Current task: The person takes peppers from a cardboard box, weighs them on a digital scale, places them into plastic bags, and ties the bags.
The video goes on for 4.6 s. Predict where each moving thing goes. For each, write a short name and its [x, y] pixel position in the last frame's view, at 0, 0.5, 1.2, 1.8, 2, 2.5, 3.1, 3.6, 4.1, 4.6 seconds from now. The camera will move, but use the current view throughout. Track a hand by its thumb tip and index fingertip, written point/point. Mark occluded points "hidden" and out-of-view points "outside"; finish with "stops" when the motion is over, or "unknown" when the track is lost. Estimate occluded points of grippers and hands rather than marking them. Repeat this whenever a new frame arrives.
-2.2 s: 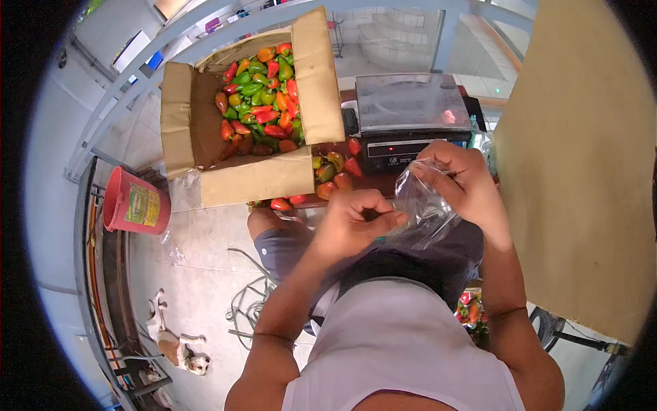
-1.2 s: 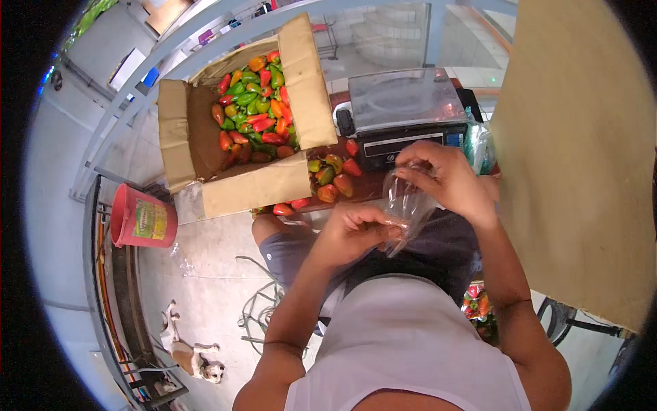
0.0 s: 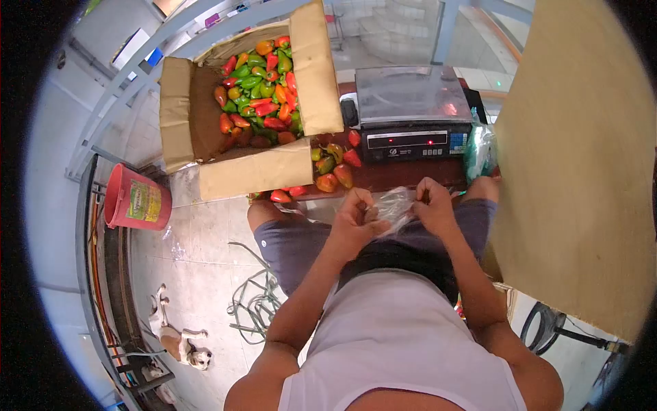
clear plastic bag: [392, 210] [403, 198] [396, 212] [400, 205] [399, 194] [432, 186] [437, 179] [437, 178] [433, 180] [427, 181]
left hand: [382, 216]/[372, 208] [381, 202]/[381, 197] [384, 203]/[382, 191] [383, 220]/[379, 220] [390, 219]/[377, 218] [288, 88]/[267, 67] [272, 93]/[269, 82] [270, 94]/[249, 76] [280, 125]/[265, 94] [279, 125]/[257, 103]
right hand: [415, 202]/[421, 197] [426, 198]/[429, 197] [416, 210]/[416, 200] [425, 206]/[417, 197] [428, 202]/[418, 188] [444, 197]/[450, 186] [450, 188]/[461, 193] [447, 192]/[454, 187] [443, 189]/[452, 191] [437, 196]/[442, 182]

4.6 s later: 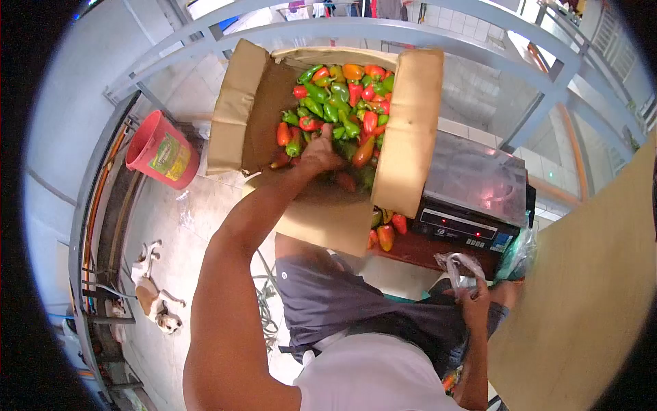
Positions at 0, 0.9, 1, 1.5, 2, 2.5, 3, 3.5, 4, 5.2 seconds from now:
clear plastic bag: [461, 271] [426, 318] [424, 318] [405, 302] [431, 265] [482, 180] [481, 183] [478, 167] [501, 172] [484, 173]
handful of green and red peppers: [331, 160] [410, 323] [408, 324] [399, 306] [422, 271] [479, 212] [476, 185] [479, 186] [500, 195] [482, 199]
handful of olive-green peppers: hidden hidden hidden hidden hidden hidden hidden [345, 153] [508, 108] [482, 180]
left hand: [341, 162]/[326, 128] [416, 325]/[431, 302] [416, 323]/[422, 300] [393, 325]/[407, 289] [390, 294]/[418, 281] [311, 117]/[320, 103] [330, 168]/[336, 150] [361, 160]/[356, 129] [512, 127]/[508, 104] [390, 114]/[401, 103]
right hand: [464, 290]/[474, 277] [416, 336]/[429, 303] [418, 335]/[429, 304] [415, 319]/[418, 294] [447, 283]/[446, 244] [506, 188]/[513, 141] [496, 203]/[501, 175] [501, 161]/[501, 132] [516, 146]/[521, 115] [499, 165]/[502, 137]

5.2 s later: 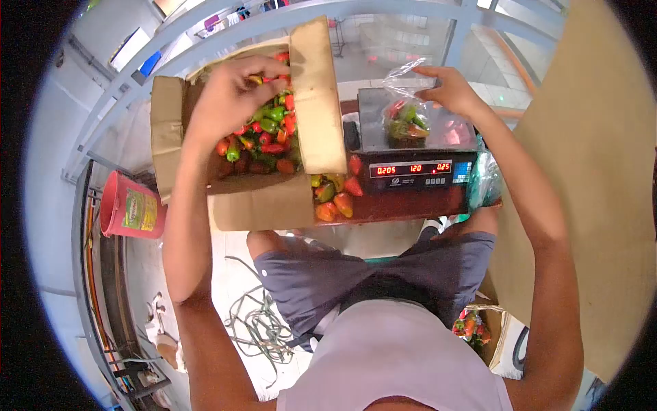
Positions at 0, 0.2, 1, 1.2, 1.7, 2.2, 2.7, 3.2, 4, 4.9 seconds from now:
clear plastic bag: [407, 108] [404, 110] [402, 109] [409, 117] [415, 118] [411, 118] [411, 119] [415, 115] [419, 122] [418, 126]
left hand: [276, 86]/[283, 73] [233, 100]/[241, 90] [370, 79]/[377, 68] [405, 91]/[409, 94] [405, 129]/[402, 120] [402, 108]/[401, 101] [409, 112]/[407, 106] [392, 67]/[405, 58] [234, 104]/[238, 87] [261, 154]/[272, 133]
right hand: [418, 95]/[413, 69] [417, 94]/[412, 77] [429, 107]/[421, 87] [428, 113]/[420, 91] [432, 123]/[420, 95] [428, 108]/[414, 82] [424, 98]/[418, 78] [440, 91]/[430, 69] [446, 99]/[432, 71] [360, 120]/[349, 101]

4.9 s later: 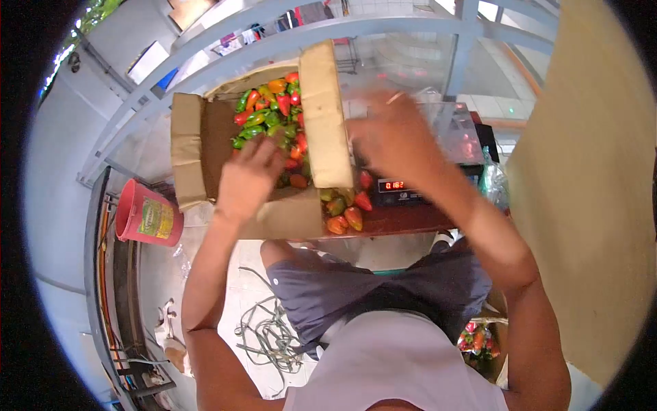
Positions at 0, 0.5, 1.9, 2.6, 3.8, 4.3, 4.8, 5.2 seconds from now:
clear plastic bag: [420, 141] [421, 143] [410, 131] [420, 130] [412, 159] [412, 300] [420, 357] [500, 350]
handful of green and red peppers: [417, 150] [417, 150] [417, 150] [417, 150] [404, 172] [437, 351] [431, 351] [516, 337]
small red pepper: hidden hidden [274, 165] [417, 136] [393, 178] [435, 244] [471, 311] [491, 353]
left hand: [272, 168]/[283, 150] [419, 131]/[421, 125] [282, 150]/[274, 145] [395, 112]/[400, 98] [449, 123]/[448, 116] [441, 221]/[427, 220] [384, 348]/[362, 342] [457, 345]/[463, 335]
right hand: [360, 138]/[350, 120] [426, 115]/[416, 93] [428, 126]/[417, 98] [437, 122]/[426, 91] [464, 129]/[460, 92] [400, 369]/[364, 351] [415, 348]/[410, 339] [494, 336]/[505, 333]

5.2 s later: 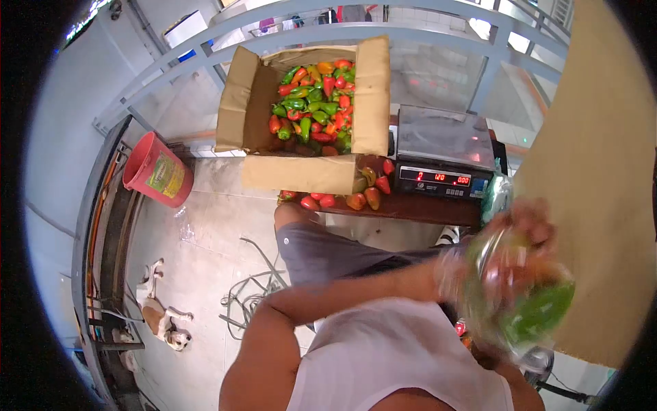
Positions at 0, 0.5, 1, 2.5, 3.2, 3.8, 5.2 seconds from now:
clear plastic bag: [513, 293] [446, 281] [449, 192] [456, 239] [476, 281] [489, 281] hidden
handful of green and red peppers: [521, 298] [445, 286] [448, 194] hidden hidden [487, 285] hidden
small red pepper: [511, 277] [442, 296] [435, 192] hidden hidden hidden hidden
left hand: [473, 290]/[477, 284] [399, 233]/[399, 232] [433, 258]/[442, 242] [458, 233]/[458, 226] [476, 276]/[482, 263] [481, 286]/[487, 272] [292, 146]/[297, 128]
right hand: [515, 249]/[523, 247] [445, 250]/[455, 247] [459, 214]/[464, 214] [459, 230]/[455, 227] [478, 274]/[476, 269] [508, 276]/[498, 264] [493, 211]/[495, 208]

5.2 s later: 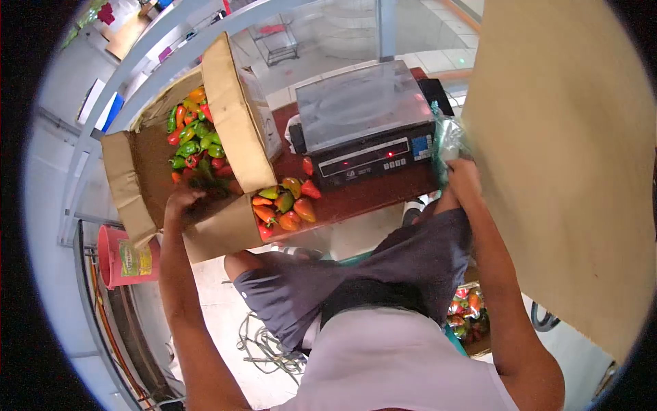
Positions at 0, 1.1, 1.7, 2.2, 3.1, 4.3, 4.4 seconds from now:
handful of red and orange peppers: [191, 189] [357, 111] stops
green pepper: hidden hidden hidden [160, 116] [333, 121] stops
clear plastic bag: [450, 144] [454, 150] [444, 154] [462, 171] [388, 194] [369, 248] [364, 245]
left hand: [202, 197]/[199, 174] [351, 94]/[351, 87] [147, 140]/[150, 132] [172, 125]/[151, 109] [368, 178]/[363, 163] [363, 256]/[358, 230] [342, 243]/[340, 227]
right hand: [449, 169]/[450, 164] [462, 168]/[462, 165] [453, 177]/[455, 175] [478, 180]/[478, 171] [380, 174]/[383, 168] [368, 244]/[368, 232] [385, 235]/[386, 224]

